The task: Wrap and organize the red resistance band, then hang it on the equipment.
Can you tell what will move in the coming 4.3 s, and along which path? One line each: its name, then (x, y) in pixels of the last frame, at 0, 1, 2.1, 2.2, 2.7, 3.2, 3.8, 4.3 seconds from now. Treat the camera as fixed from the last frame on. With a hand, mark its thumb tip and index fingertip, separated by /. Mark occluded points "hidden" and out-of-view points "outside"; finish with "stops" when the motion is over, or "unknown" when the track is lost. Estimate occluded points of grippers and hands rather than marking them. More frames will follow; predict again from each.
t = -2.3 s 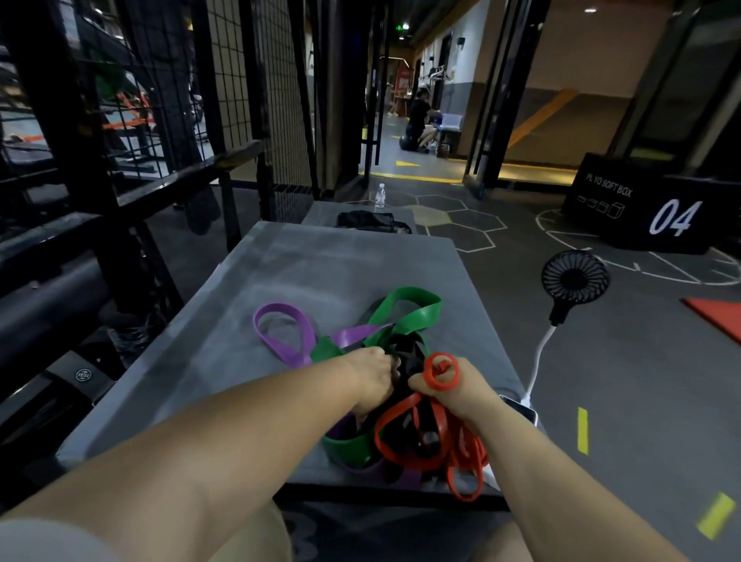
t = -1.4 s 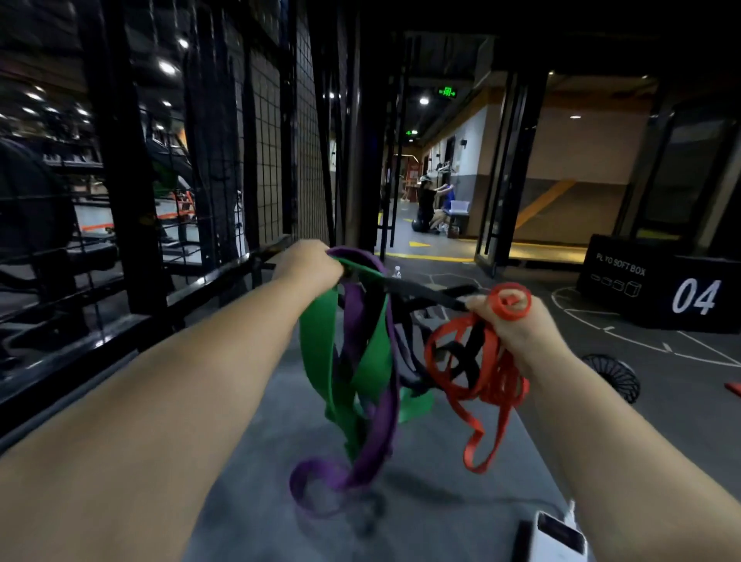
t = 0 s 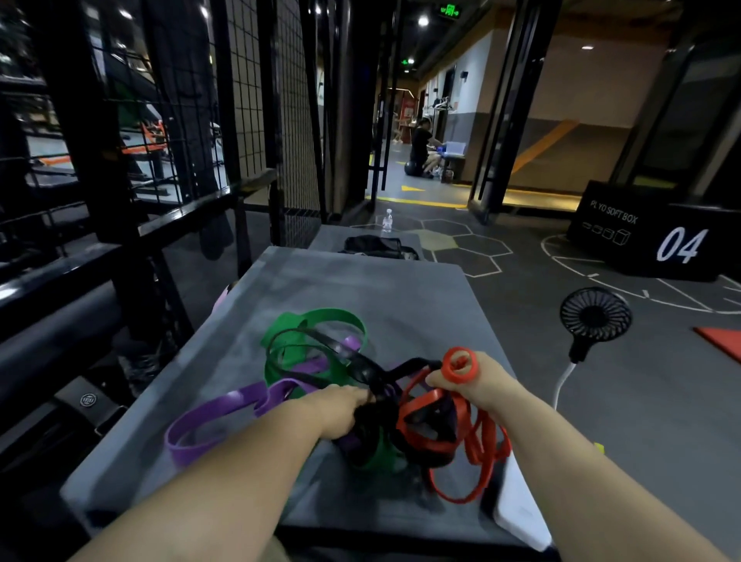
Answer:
red resistance band: (465, 423) (486, 361) (500, 421) (500, 424) (509, 396) (519, 366) (491, 364) (535, 298)
black resistance band: (388, 388) (417, 312) (437, 404) (433, 406) (427, 389) (435, 350) (443, 384) (460, 362)
green resistance band: (310, 348) (322, 331) (315, 347) (315, 347) (341, 388) (275, 473) stops
purple resistance band: (261, 400) (376, 305) (291, 395) (294, 395) (377, 383) (305, 357) (297, 373) (297, 373)
left hand: (349, 417)/(369, 398) (326, 196)/(348, 183) (392, 414)/(407, 402) (387, 422)/(401, 395) (373, 310)/(353, 317) (277, 243)/(265, 247) (384, 369)/(388, 351) (419, 397)/(404, 364)
right hand: (426, 379)/(453, 382) (472, 303)/(485, 312) (457, 358)/(471, 364) (457, 360)/(473, 365) (486, 335)/(500, 343) (523, 290)/(534, 312) (481, 288)/(499, 303) (544, 198)/(553, 206)

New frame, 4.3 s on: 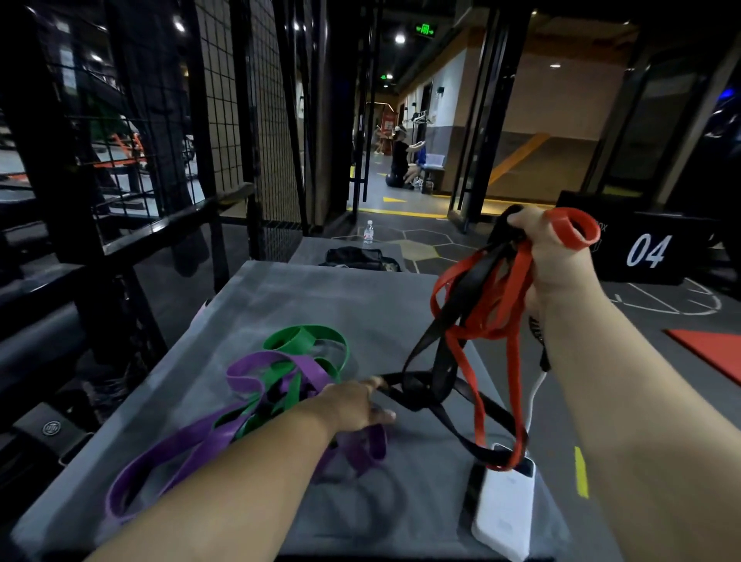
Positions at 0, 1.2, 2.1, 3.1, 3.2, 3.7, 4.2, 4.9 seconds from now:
red resistance band: (500, 311) (488, 321) (506, 236) (390, 401) (370, 403) (340, 412) (391, 348) (414, 324)
black resistance band: (431, 377) (363, 377) (322, 339) (300, 304) (292, 307) (293, 290) (295, 314) (333, 332)
left hand: (396, 412)/(381, 378) (351, 179)/(360, 202) (303, 179)/(316, 196) (313, 139)/(313, 137) (326, 145)/(327, 141) (339, 150)/(345, 144) (280, 220)/(272, 228) (375, 257)/(373, 257)
right hand: (504, 213)/(514, 221) (469, 200)/(448, 238) (542, 105)/(519, 161) (347, 328)/(342, 324) (330, 327)/(328, 330) (288, 358)/(290, 364) (364, 284)/(359, 285) (395, 267)/(379, 250)

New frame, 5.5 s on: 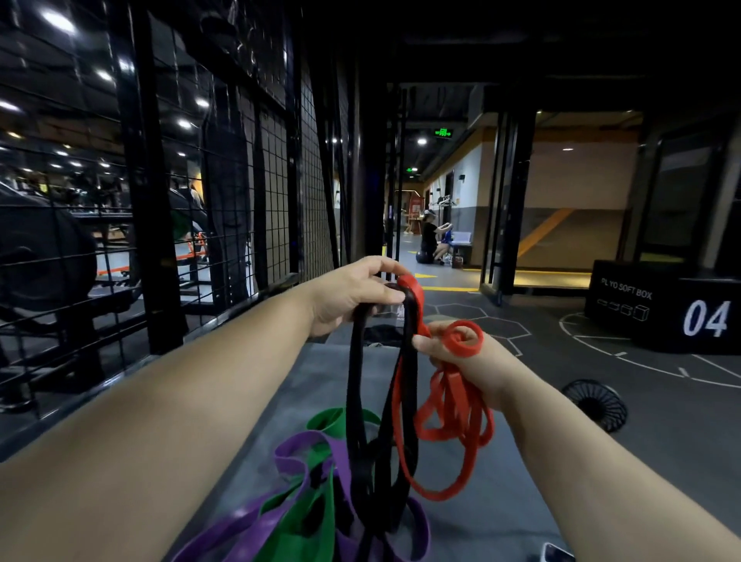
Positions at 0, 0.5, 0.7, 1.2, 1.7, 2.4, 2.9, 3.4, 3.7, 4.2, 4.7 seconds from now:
red resistance band: (454, 400) (456, 380) (465, 379) (444, 379) (449, 362) (464, 413) (433, 432) (446, 443) (473, 432) (470, 414) (471, 410)
black resistance band: (380, 446) (359, 409) (367, 408) (354, 398) (356, 427) (375, 427) (380, 392) (358, 388) (371, 403) (386, 377) (396, 396)
left hand: (404, 301)/(410, 280) (369, 311)/(393, 283) (367, 310)/(384, 294) (397, 266)/(386, 284) (360, 339)/(369, 326) (338, 346)/(342, 352) (391, 312)/(384, 301) (343, 289)/(339, 288) (316, 290)/(313, 288) (291, 342)/(286, 348) (315, 346)/(309, 350)
right hand: (410, 341)/(408, 343) (437, 305)/(434, 330) (451, 302)/(454, 323) (410, 332)/(417, 331) (444, 295)/(446, 298) (432, 355)/(433, 352) (392, 379)/(393, 356) (399, 411)/(400, 378) (433, 400)/(431, 371) (438, 356)/(441, 352) (446, 351)/(447, 352)

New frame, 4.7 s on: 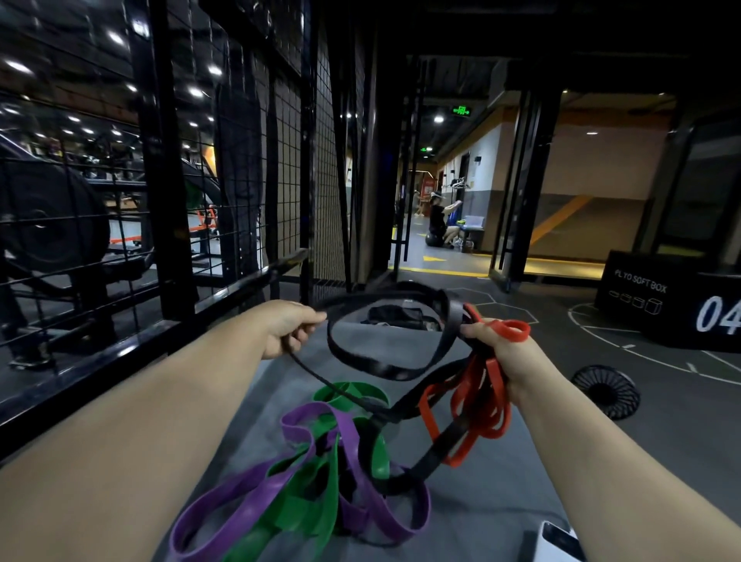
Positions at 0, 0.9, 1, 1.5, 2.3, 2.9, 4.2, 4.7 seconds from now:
red resistance band: (480, 388) (464, 379) (464, 373) (473, 361) (474, 358) (469, 388) (453, 395) (464, 414)
black resistance band: (405, 371) (382, 391) (376, 402) (384, 412) (427, 435) (397, 418) (382, 408) (379, 410)
left hand: (325, 318)/(319, 322) (324, 280)/(328, 298) (329, 291)/(324, 311) (333, 443)/(330, 415) (423, 424)/(420, 417) (388, 337)/(392, 334) (384, 425)/(381, 407) (372, 432)/(366, 423)
right hand: (459, 329)/(459, 330) (459, 326)/(457, 327) (467, 319)/(466, 321) (490, 304)/(487, 304) (487, 301)/(483, 297) (469, 344)/(466, 340) (433, 325)/(428, 330) (436, 351)/(432, 349)

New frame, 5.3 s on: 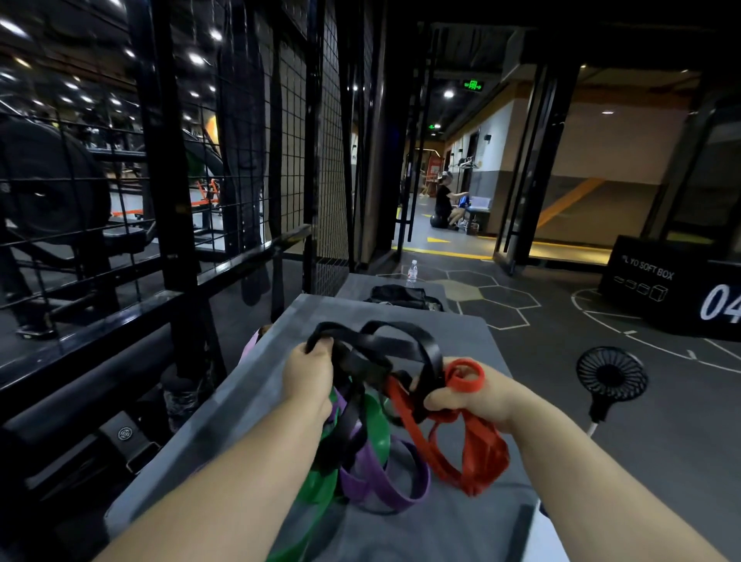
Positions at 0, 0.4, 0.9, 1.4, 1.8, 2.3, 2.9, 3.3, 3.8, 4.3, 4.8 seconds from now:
red resistance band: (472, 446) (473, 420) (463, 385) (466, 371) (468, 385) (439, 380) (446, 364) (470, 343) (499, 300) (525, 240) (551, 295)
black resistance band: (365, 371) (368, 386) (375, 430) (400, 439) (401, 451) (384, 424) (372, 423) (365, 429) (387, 405) (461, 419) (409, 435)
left hand: (325, 335)/(335, 343) (319, 356)/(309, 351) (355, 363)/(359, 345) (426, 365)/(420, 340) (415, 310)/(424, 296) (388, 261)/(414, 267) (398, 284)/(398, 277) (385, 286)/(384, 295) (347, 301)/(359, 306) (445, 439)/(446, 375) (436, 365)/(438, 359)
right hand: (429, 406)/(414, 392) (426, 366)/(422, 358) (443, 323)/(446, 317) (448, 311)/(451, 293) (448, 331)/(448, 297) (429, 338)/(426, 325) (419, 307)/(415, 306) (443, 281)/(444, 289) (494, 230)/(503, 245) (524, 146)/(532, 158) (536, 208)/(542, 218)

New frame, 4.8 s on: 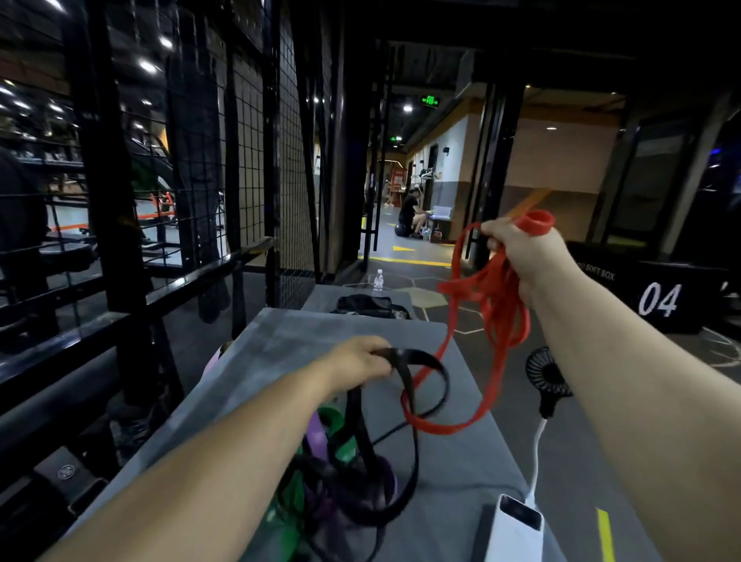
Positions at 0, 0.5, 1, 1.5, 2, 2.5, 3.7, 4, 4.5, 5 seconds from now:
red resistance band: (496, 301) (450, 399) (432, 470) (445, 415) (435, 431) outside outside outside outside outside
black resistance band: (368, 446) (357, 422) (336, 400) (359, 420) (349, 483) stops
left hand: (393, 375)/(394, 369) (389, 313)/(389, 300) (372, 264)/(376, 256) (388, 353)/(369, 337) (410, 360)/(426, 385) (369, 461)/(373, 493) (352, 553)/outside (348, 534)/(350, 551) outside outside
right hand: (478, 221)/(484, 230) (423, 342)/(412, 341) (415, 419)/(421, 429) (439, 356)/(436, 355) (441, 364)/(437, 362) (399, 491)/(399, 468) outside outside (436, 546)/(410, 512) (435, 524)/(454, 461)

